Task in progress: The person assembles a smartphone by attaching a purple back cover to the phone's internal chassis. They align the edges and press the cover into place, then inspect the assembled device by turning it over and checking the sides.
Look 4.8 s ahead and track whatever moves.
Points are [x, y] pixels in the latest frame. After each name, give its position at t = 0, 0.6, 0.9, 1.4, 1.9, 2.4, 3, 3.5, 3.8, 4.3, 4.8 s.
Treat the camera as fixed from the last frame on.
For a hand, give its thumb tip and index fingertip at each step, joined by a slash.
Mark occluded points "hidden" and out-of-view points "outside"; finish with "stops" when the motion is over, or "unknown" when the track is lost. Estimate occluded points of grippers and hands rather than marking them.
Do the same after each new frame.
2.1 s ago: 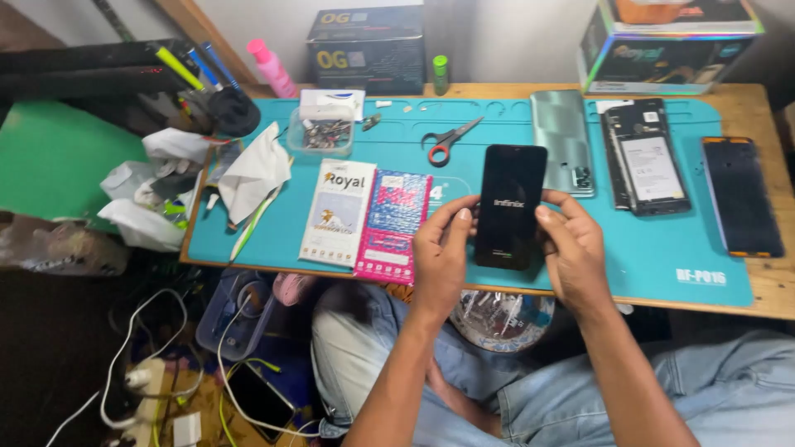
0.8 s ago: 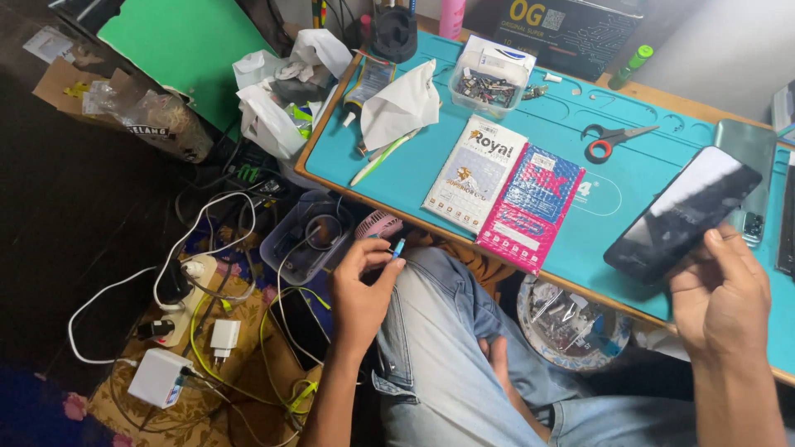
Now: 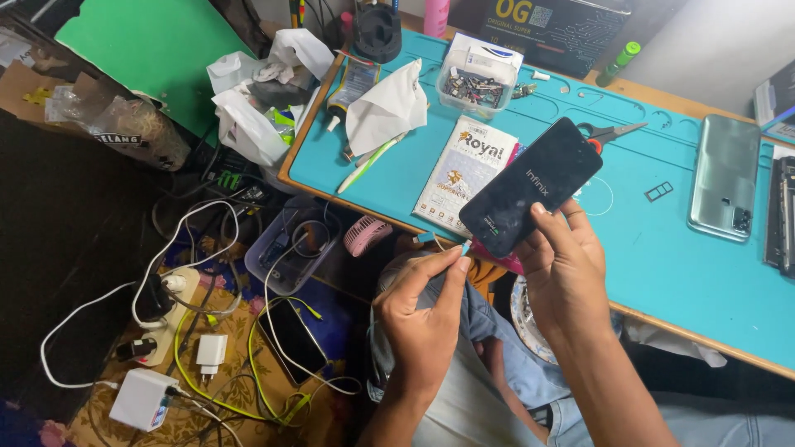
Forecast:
black Infinix smartphone: [530, 186] [525, 188] [520, 184] [498, 175] [505, 172] [461, 174] [464, 166] [462, 170] [456, 178] stops
charging cable with blue connector: [466, 248] [466, 247] [465, 249] [440, 236] [449, 227] hidden hidden hidden hidden [410, 224] [413, 223]
left hand: [462, 258]/[461, 251] [463, 254]/[463, 245] [461, 254]/[463, 248] [415, 234]/[402, 208] [383, 188]/[381, 178] [454, 215]/[424, 153] [461, 204]/[440, 154] [467, 204]/[444, 157] [464, 216]/[433, 164] [409, 226]/[404, 218] [410, 220]/[412, 217]
right hand: [536, 207]/[546, 188] [529, 206]/[542, 185] [521, 206]/[542, 186] [505, 190]/[512, 175] [513, 182]/[515, 167] [478, 187]/[477, 175] [500, 164]/[492, 166] [544, 180]/[552, 147] [581, 191]/[593, 162] [451, 221]/[486, 135] [435, 232]/[502, 119]

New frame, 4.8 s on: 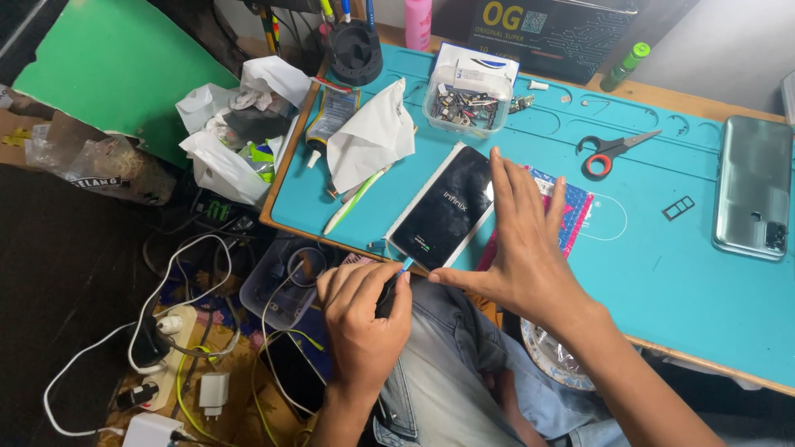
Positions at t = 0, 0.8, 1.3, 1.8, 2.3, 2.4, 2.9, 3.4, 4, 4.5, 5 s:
left hand: [401, 270]/[403, 268] [458, 298]/[452, 288] unknown
right hand: [430, 279]/[496, 152] [543, 219]/[577, 167] [604, 204]/[617, 209] [607, 203]/[619, 208] [604, 212]/[615, 213] [605, 216]/[613, 215] [513, 240]/[531, 176] [472, 236]/[488, 168] [535, 227]/[555, 171] [773, 257]/[764, 255] outside/[787, 262]

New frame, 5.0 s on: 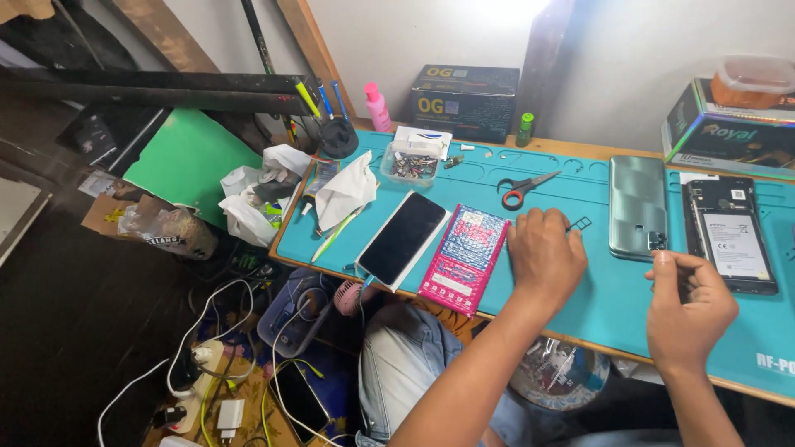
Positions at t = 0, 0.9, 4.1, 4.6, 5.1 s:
left hand: [575, 232]/[562, 226] [568, 230]/[564, 229] [308, 252]/[301, 249] stops

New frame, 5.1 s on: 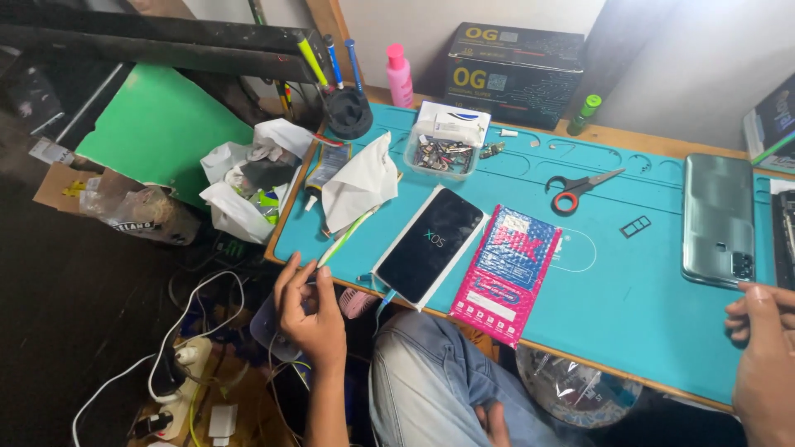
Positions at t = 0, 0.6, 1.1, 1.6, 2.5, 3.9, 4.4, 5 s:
purple phone back cover: hidden outside outside outside [666, 308] [622, 321] [621, 356] [620, 342]
phone chassis with battery and screen: [786, 236] [786, 236] [786, 236] [786, 236] [786, 236] outside [784, 383] [761, 361]
left hand: [323, 270]/[314, 262] [360, 286]/[347, 278] [704, 311]/[701, 296] [708, 320]/[704, 309] [717, 375]/[709, 319] [628, 356]/[671, 334] [622, 384]/[689, 377] [615, 359]/[674, 354]
right hand: [761, 285]/[739, 284] [752, 291]/[734, 285] outside/[785, 294] outside [692, 414]/[751, 365] outside outside outside

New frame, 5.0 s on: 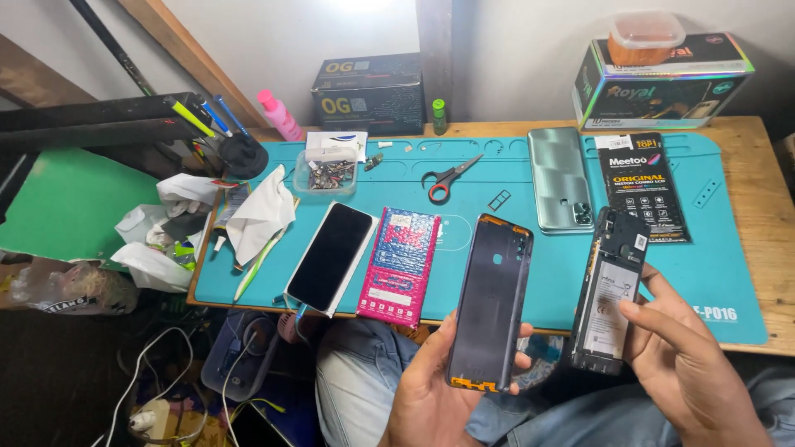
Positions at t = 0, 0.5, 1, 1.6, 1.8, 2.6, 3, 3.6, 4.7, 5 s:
purple phone back cover: [491, 303] [482, 301] [472, 313] [497, 308] [507, 310] [521, 307] [529, 318] [545, 326] [565, 373] [562, 371]
phone chassis with battery and screen: [610, 292] [598, 298] [594, 307] [556, 319] [554, 324] [550, 330] [568, 329] [588, 322] hidden hidden
left hand: [449, 315]/[506, 300] [442, 313]/[491, 294] [421, 326]/[495, 318] [483, 333]/[490, 290] [494, 342]/[499, 294] [510, 357]/[512, 303] [539, 370]/[523, 306] [573, 382]/[541, 311] [525, 271]/[529, 299] [520, 270]/[515, 303]
right hand: [623, 297]/[612, 246] [605, 302]/[608, 246] [607, 306]/[596, 266] [576, 332]/[582, 273] [576, 342]/[581, 274] [569, 350]/[573, 280] [571, 347]/[571, 284] [574, 339]/[578, 281] [562, 342]/[557, 306] [558, 341]/[555, 304]

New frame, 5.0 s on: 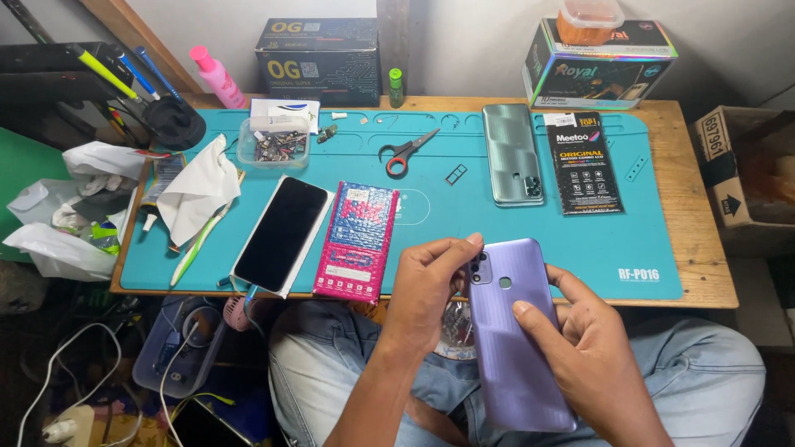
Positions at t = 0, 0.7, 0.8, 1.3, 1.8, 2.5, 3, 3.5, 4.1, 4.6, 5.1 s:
purple phone back cover: [519, 333] [525, 324] [549, 302] [573, 288] [566, 346] [539, 321] [553, 307] [546, 261] [551, 261] [546, 259] [545, 251]
phone chassis with battery and screen: hidden hidden hidden hidden [563, 352] [536, 330] [551, 315] [544, 269] [557, 263] [563, 261] [571, 259]
left hand: [482, 237]/[477, 269] [497, 238]/[507, 246] [492, 269]/[510, 290] [541, 353]/[551, 382] [516, 333]/[510, 313] [503, 330]/[494, 306] [492, 309]/[483, 277] [534, 309]/[516, 280] [520, 303]/[533, 279] [522, 303]/[532, 287] [521, 289]/[524, 259]
right hand: [517, 303]/[512, 270] [526, 295]/[526, 264] [555, 272]/[559, 243] [581, 256]/[576, 244] [531, 307]/[485, 298] [548, 347]/[544, 314] [561, 331]/[563, 300] [562, 236]/[565, 218] [549, 236]/[571, 209] [539, 246]/[586, 196] [536, 252]/[599, 185]

